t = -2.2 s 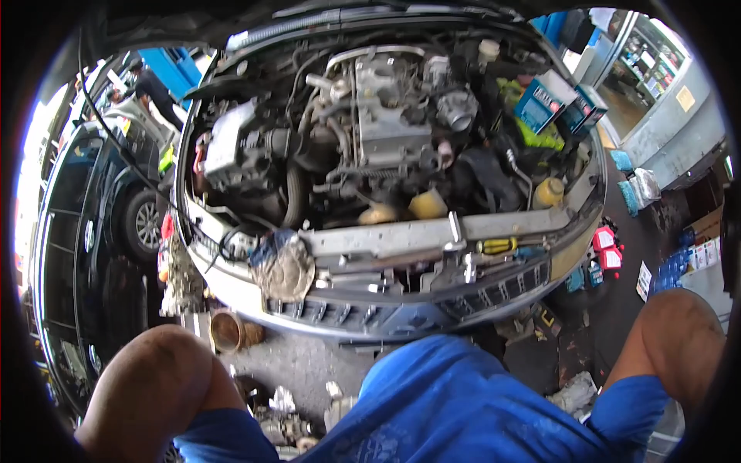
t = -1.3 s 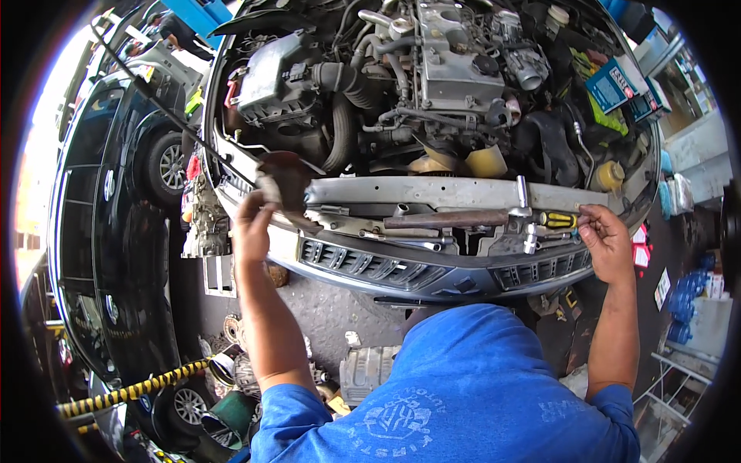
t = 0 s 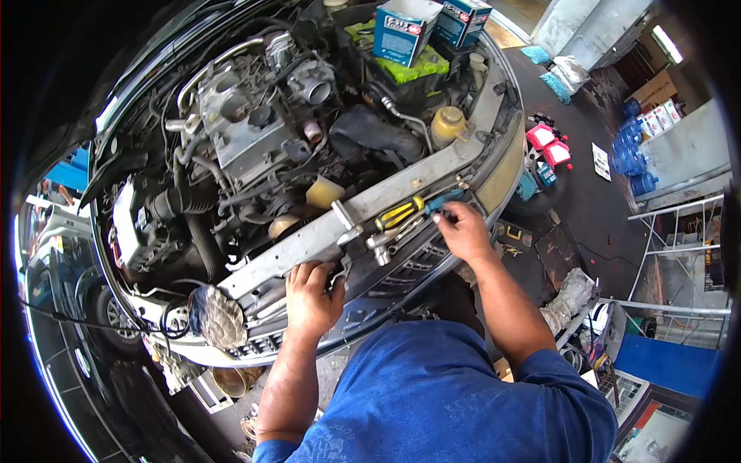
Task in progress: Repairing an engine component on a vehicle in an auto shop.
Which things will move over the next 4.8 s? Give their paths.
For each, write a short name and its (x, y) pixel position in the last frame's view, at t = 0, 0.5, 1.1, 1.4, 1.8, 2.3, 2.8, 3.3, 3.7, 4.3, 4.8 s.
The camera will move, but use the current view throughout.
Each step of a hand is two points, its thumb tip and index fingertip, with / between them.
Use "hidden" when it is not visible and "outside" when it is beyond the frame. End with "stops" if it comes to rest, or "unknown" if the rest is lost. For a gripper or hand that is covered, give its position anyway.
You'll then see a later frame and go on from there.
yellow and black screwdriver: (403, 212) (403, 212) (403, 212) (403, 212) (403, 212) (403, 212) (403, 212) (403, 212) (403, 212) (403, 212) (420, 146)
left hand: (336, 280)/(328, 266) (297, 231)/(292, 226) (287, 291)/(284, 292) (348, 322)/(342, 324) (363, 350)/(358, 353) (360, 336)/(356, 339) (373, 358)/(370, 360) (361, 312)/(353, 312) (346, 288)/(335, 287) (335, 258)/(324, 243) (336, 254)/(325, 242)
right hand: (438, 215)/(447, 203) (489, 126)/(491, 120) (458, 40)/(475, 8) (435, 48)/(446, 4) (431, 72)/(437, 47) (429, 49)/(433, 28) (431, 70)/(434, 50) (425, 36)/(426, 7) (435, 62)/(437, 41) (438, 200)/(434, 196) (460, 150)/(454, 147)

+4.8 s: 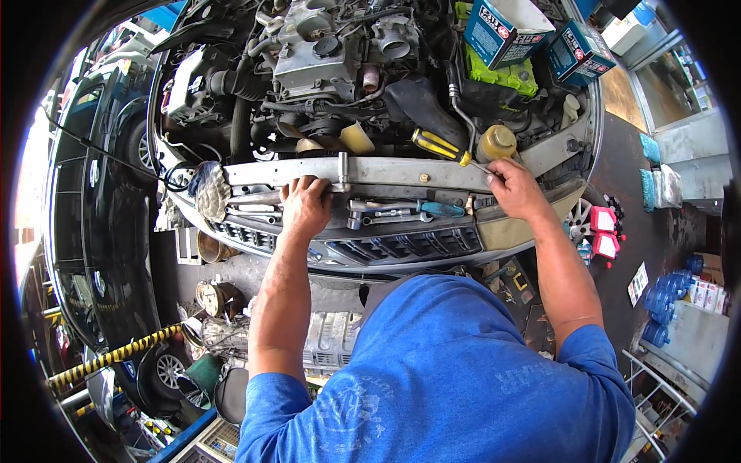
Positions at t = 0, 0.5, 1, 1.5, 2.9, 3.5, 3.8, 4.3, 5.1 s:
dirty beige and blue rag: (210, 191) (210, 191) (210, 191) (210, 191) (210, 191) (210, 191) (210, 191) (205, 192) (181, 193)
yellow and black screwdriver: (445, 148) (423, 181) (406, 192) stops
silver wrench: (252, 207) (252, 207) (252, 207) (252, 207) (252, 207) (259, 219) (248, 236) (247, 217) (252, 211)
left hand: (328, 196)/(326, 181) (323, 197)/(319, 179) (338, 266)/(332, 259) (294, 249)/(288, 245) (235, 213)/(234, 205) (237, 215)/(235, 208) (234, 234)/(229, 228) (238, 214)/(230, 201) (178, 199)/(179, 190)
right hand: (491, 175)/(489, 169) (471, 194)/(472, 186) (457, 198)/(456, 191) (457, 197)/(457, 187) (313, 238)/(316, 230) (310, 233)/(313, 226) (292, 249)/(294, 234) (282, 225)/(291, 219) (286, 222)/(297, 219)

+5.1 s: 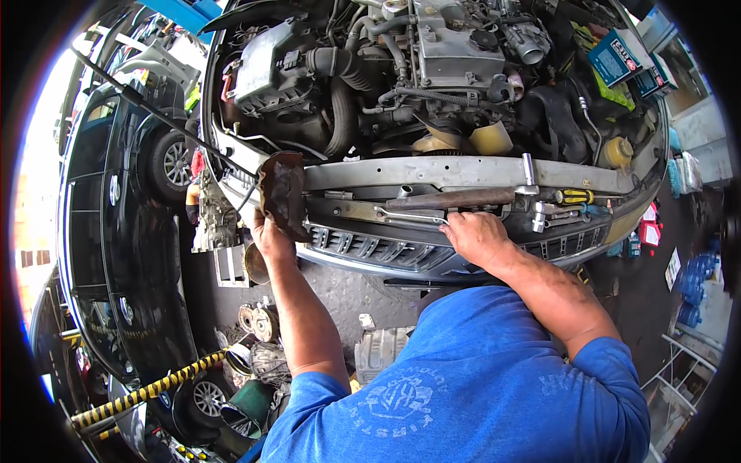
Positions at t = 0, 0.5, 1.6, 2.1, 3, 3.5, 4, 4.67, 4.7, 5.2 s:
dirty beige and blue rag: (282, 194) (330, 183) (358, 188) hidden hidden hidden hidden hidden hidden hidden
keys on a silver carabiner: hidden hidden hidden hidden (553, 388) (566, 387) (572, 390) (597, 316) (596, 315) (579, 301)
left hand: (274, 203)/(272, 191) (325, 197)/(312, 186) (418, 139)/(409, 126) (435, 268)/(428, 248) (540, 342)/(539, 332) (547, 351)/(543, 347) (553, 372)/(551, 372) (590, 314)/(592, 311) (589, 312)/(590, 310) (577, 302)/(574, 301)
right hand: (445, 229)/(458, 225) (470, 265)/(476, 250) (494, 366)/(491, 356) (523, 364)/(517, 359) (550, 394)/(548, 392) (565, 393)/(567, 388) (572, 393)/(571, 391) (597, 319)/(599, 313) (596, 318)/(598, 312) (577, 304)/(582, 300)

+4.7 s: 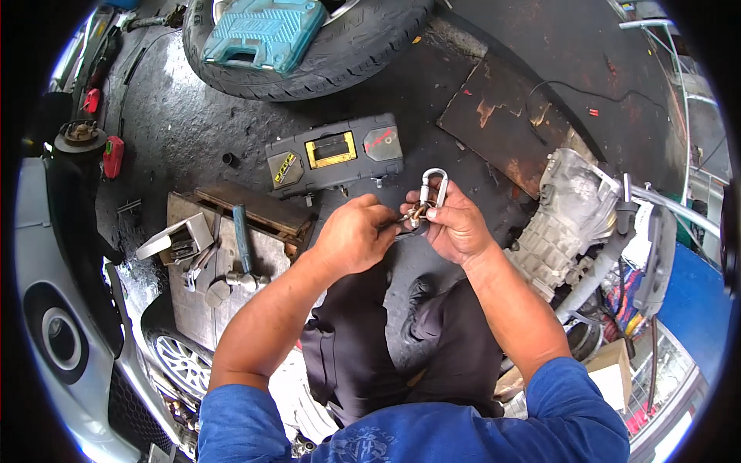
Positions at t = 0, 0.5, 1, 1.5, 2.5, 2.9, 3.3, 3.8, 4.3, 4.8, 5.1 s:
keys on a silver carabiner: (426, 201) (377, 195) (374, 228) (371, 215) (356, 195) (354, 208) (352, 219) (355, 216) (359, 223) (377, 220) hidden
left hand: (391, 230)/(390, 217) (371, 208)/(369, 207) (364, 224)/(362, 222) (357, 207)/(359, 210) (342, 180)/(349, 190) stops
right hand: (430, 213)/(429, 181) (382, 206)/(384, 180) (375, 230)/(370, 217) (377, 217)/(376, 213) (358, 199)/(361, 195) (353, 193)/(358, 190) (344, 196)/(348, 202) (348, 198)/(348, 203) (347, 201)/(351, 201) (368, 208)/(371, 209) (358, 205)/(363, 202)

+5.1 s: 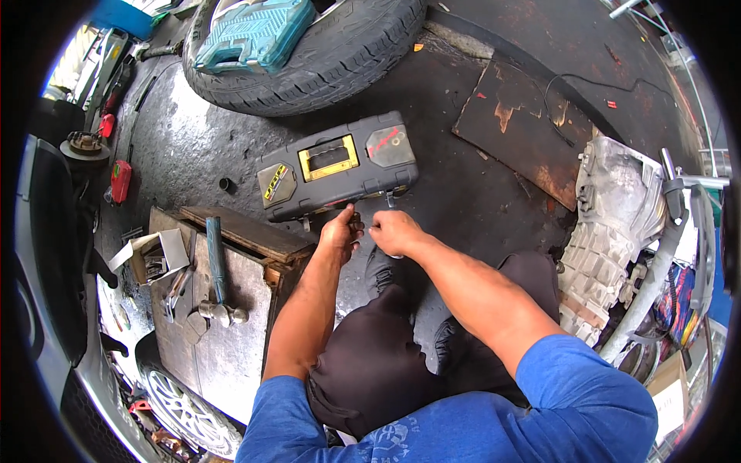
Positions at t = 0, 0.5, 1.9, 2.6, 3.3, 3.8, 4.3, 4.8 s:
keys on a silver carabiner: hidden hidden (450, 237) (538, 332) (505, 361) (497, 363) (523, 364) (502, 367)
left hand: (350, 204)/(357, 217) (353, 205)/(360, 218) (453, 260)/(465, 245) (495, 356)/(498, 334) (498, 416)/(501, 408) (497, 409)/(498, 401) (497, 382)/(493, 373) (489, 414)/(493, 400)
right hand: (370, 229)/(376, 226) (363, 226)/(369, 220) (515, 216)/(500, 185) (540, 353)/(540, 325) (521, 376)/(507, 356) (517, 375)/(505, 359) (538, 378)/(532, 356) (520, 379)/(512, 360)

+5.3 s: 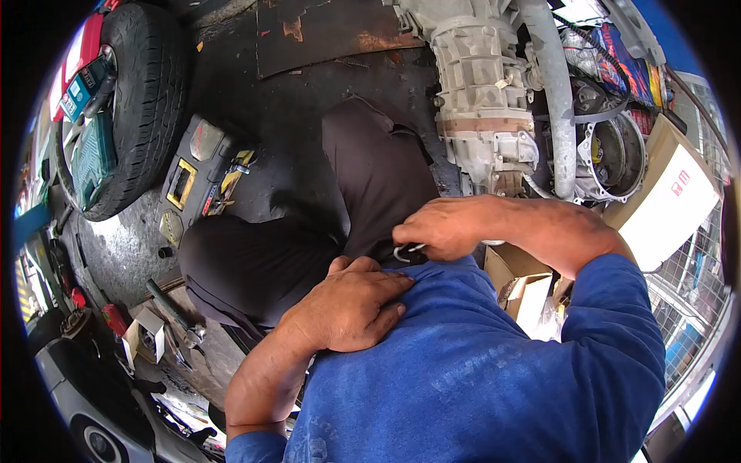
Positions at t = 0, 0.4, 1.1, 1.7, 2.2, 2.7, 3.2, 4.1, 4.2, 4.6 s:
keys on a silver carabiner: (409, 252) (429, 246) (429, 246) (429, 246) (429, 246) (429, 246) (429, 246) (429, 246) (429, 246) hidden
left hand: (399, 312)/(409, 283) (233, 281)/(226, 226) (194, 243)/(179, 236) (205, 222)/(182, 210) (211, 224)/(185, 208) (212, 222)/(185, 208) (211, 223)/(185, 208) (163, 192)/(150, 184) (160, 190)/(149, 181) unknown
right hand: (427, 250)/(409, 242) (383, 217)/(355, 206) (238, 161)/(240, 124) (245, 210)/(248, 190) (237, 207)/(241, 204) (238, 209)/(242, 206) (237, 206)/(239, 206) (235, 203)/(237, 199) (239, 203)/(241, 200) (239, 205)/(245, 206)

